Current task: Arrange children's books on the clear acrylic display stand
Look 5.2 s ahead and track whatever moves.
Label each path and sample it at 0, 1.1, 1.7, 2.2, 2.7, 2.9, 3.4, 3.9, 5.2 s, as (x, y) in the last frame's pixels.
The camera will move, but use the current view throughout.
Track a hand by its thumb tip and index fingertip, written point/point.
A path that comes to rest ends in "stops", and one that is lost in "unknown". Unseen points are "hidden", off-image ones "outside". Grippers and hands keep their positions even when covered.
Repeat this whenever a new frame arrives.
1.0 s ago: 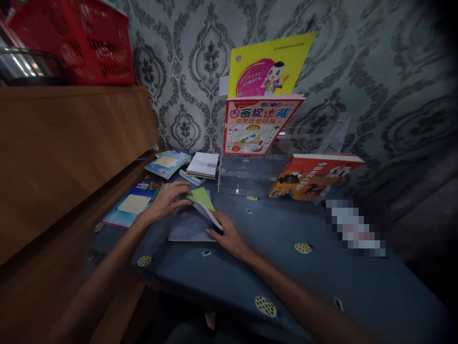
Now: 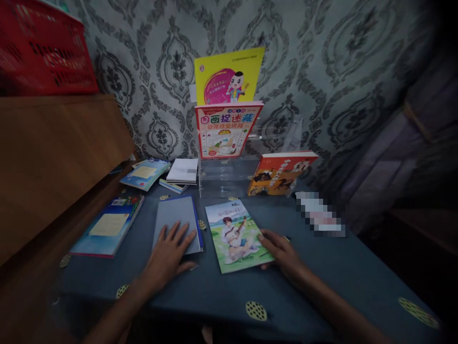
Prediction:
left hand: (191, 257)/(194, 232) (205, 242)/(211, 228) (223, 230)/(220, 220) (258, 173)/(257, 180) (256, 173)/(254, 181) (255, 174)/(253, 181) (254, 181)/(250, 187) (225, 216)/(224, 213) (235, 230)/(247, 221)
right hand: (250, 237)/(246, 236) (244, 244)/(237, 236) (233, 223)/(237, 208) (309, 172)/(308, 166) (304, 156)/(296, 157) (303, 155)/(296, 157) (301, 160)/(298, 157) (308, 166)/(320, 164) (247, 209)/(238, 201)

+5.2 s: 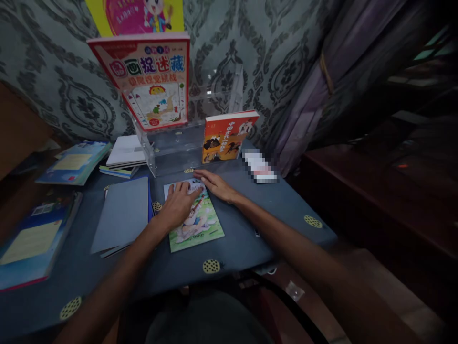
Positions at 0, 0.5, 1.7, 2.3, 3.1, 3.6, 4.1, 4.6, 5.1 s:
green book with guitar boy cover: (192, 214) (192, 214) (192, 214) (189, 214) (197, 195) (200, 192) (234, 125) (230, 127) (224, 138)
left hand: (191, 201)/(201, 190) (200, 230)/(226, 229) (174, 237)/(182, 229) (177, 215)/(172, 201) (183, 191)/(178, 179) (185, 188)/(184, 180) (217, 130)/(215, 136) (214, 127)/(215, 128) (208, 143)/(206, 147)
right hand: (199, 178)/(191, 172) (199, 179)/(191, 174) (198, 246)/(174, 250) (197, 215)/(190, 203) (213, 183)/(208, 175) (223, 182)/(214, 182) (254, 121)/(246, 119) (248, 121)/(242, 118) (243, 134)/(243, 130)

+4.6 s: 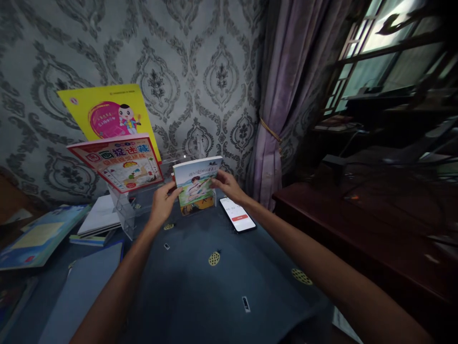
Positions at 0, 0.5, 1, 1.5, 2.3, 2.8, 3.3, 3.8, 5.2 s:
royal blue booklet: (123, 266) (123, 266) (123, 266) (123, 266) (123, 266) (123, 266) (123, 266) (123, 266) (126, 276)
left hand: (182, 188)/(184, 187) (181, 199)/(181, 202) (182, 199)/(178, 197) (181, 198)/(180, 195) (180, 205)/(181, 203) (180, 205)/(180, 201) (180, 206)/(180, 201) (176, 208)/(179, 203) (72, 301)/(71, 284)
right hand: (210, 181)/(206, 177) (211, 188)/(211, 184) (210, 187)/(207, 181) (210, 186)/(207, 179) (206, 189)/(209, 173) (210, 190)/(213, 182) (204, 206)/(199, 202) (204, 205)/(200, 202) (106, 308)/(116, 274)

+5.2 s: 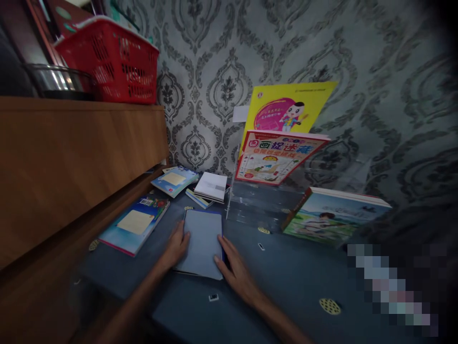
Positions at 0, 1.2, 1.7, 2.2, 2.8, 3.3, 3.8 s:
left hand: (188, 232)/(185, 220) (216, 196)/(214, 184) (216, 200)/(217, 191) (213, 188)/(212, 192) (216, 197)/(214, 192) (215, 188)/(211, 188) (214, 199)/(211, 193)

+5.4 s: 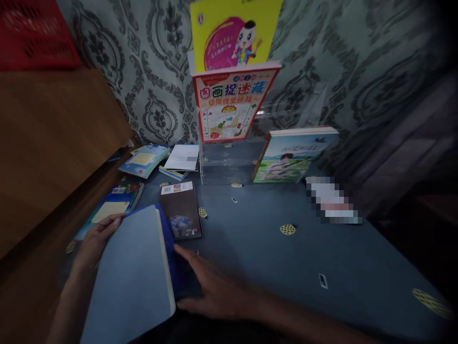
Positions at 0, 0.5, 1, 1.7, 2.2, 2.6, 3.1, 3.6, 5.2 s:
gray-blue notebook: (132, 275) (176, 223) (194, 215) (172, 225) (172, 225) (172, 227) (175, 235) (169, 231) (173, 171)
royal blue booklet: (170, 250) (207, 217) (217, 208) (198, 227) (198, 227) (197, 231) (200, 245) (204, 234) (201, 198)
dark glossy storybook: (182, 211) (182, 211) (182, 211) (182, 211) (182, 211) (182, 211) (182, 211) (182, 211) (169, 218)
left hand: (125, 219)/(126, 216) (170, 186)/(168, 186) (157, 189)/(159, 189) (160, 207)/(160, 202) (162, 207)/(161, 205) (162, 206)/(161, 208) (164, 211)/(160, 208) (161, 211)/(165, 206) (171, 224)/(160, 222)
right hand: (179, 309)/(172, 245) (199, 220)/(202, 200) (212, 205)/(212, 198) (197, 218)/(193, 210) (196, 217)/(191, 207) (195, 220)/(191, 207) (198, 225)/(198, 203) (202, 232)/(190, 212) (205, 193)/(205, 191)

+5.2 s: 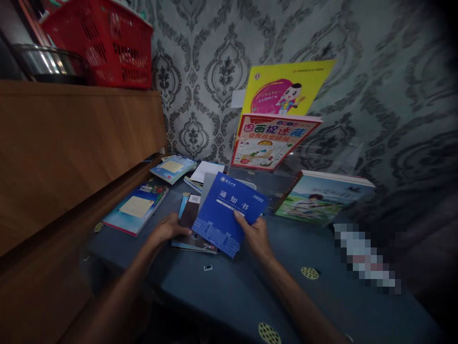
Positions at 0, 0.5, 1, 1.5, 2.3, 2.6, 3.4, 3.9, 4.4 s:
gray-blue notebook: (208, 183) (207, 170) (187, 222) stops
royal blue booklet: (229, 214) (233, 196) (194, 241) (192, 243) (187, 246) stops
dark glossy storybook: (192, 225) (180, 230) (178, 239) (175, 252) (259, 257) stops
left hand: (191, 231)/(181, 227) (171, 229)/(163, 224) unknown
right hand: (236, 210)/(232, 209) (236, 199)/(232, 195) (203, 237)/(188, 226) (213, 240)/(201, 230) (277, 260)/(274, 243) (241, 253)/(233, 233) (275, 222)/(268, 210) (273, 221)/(265, 212) (266, 229)/(259, 218)

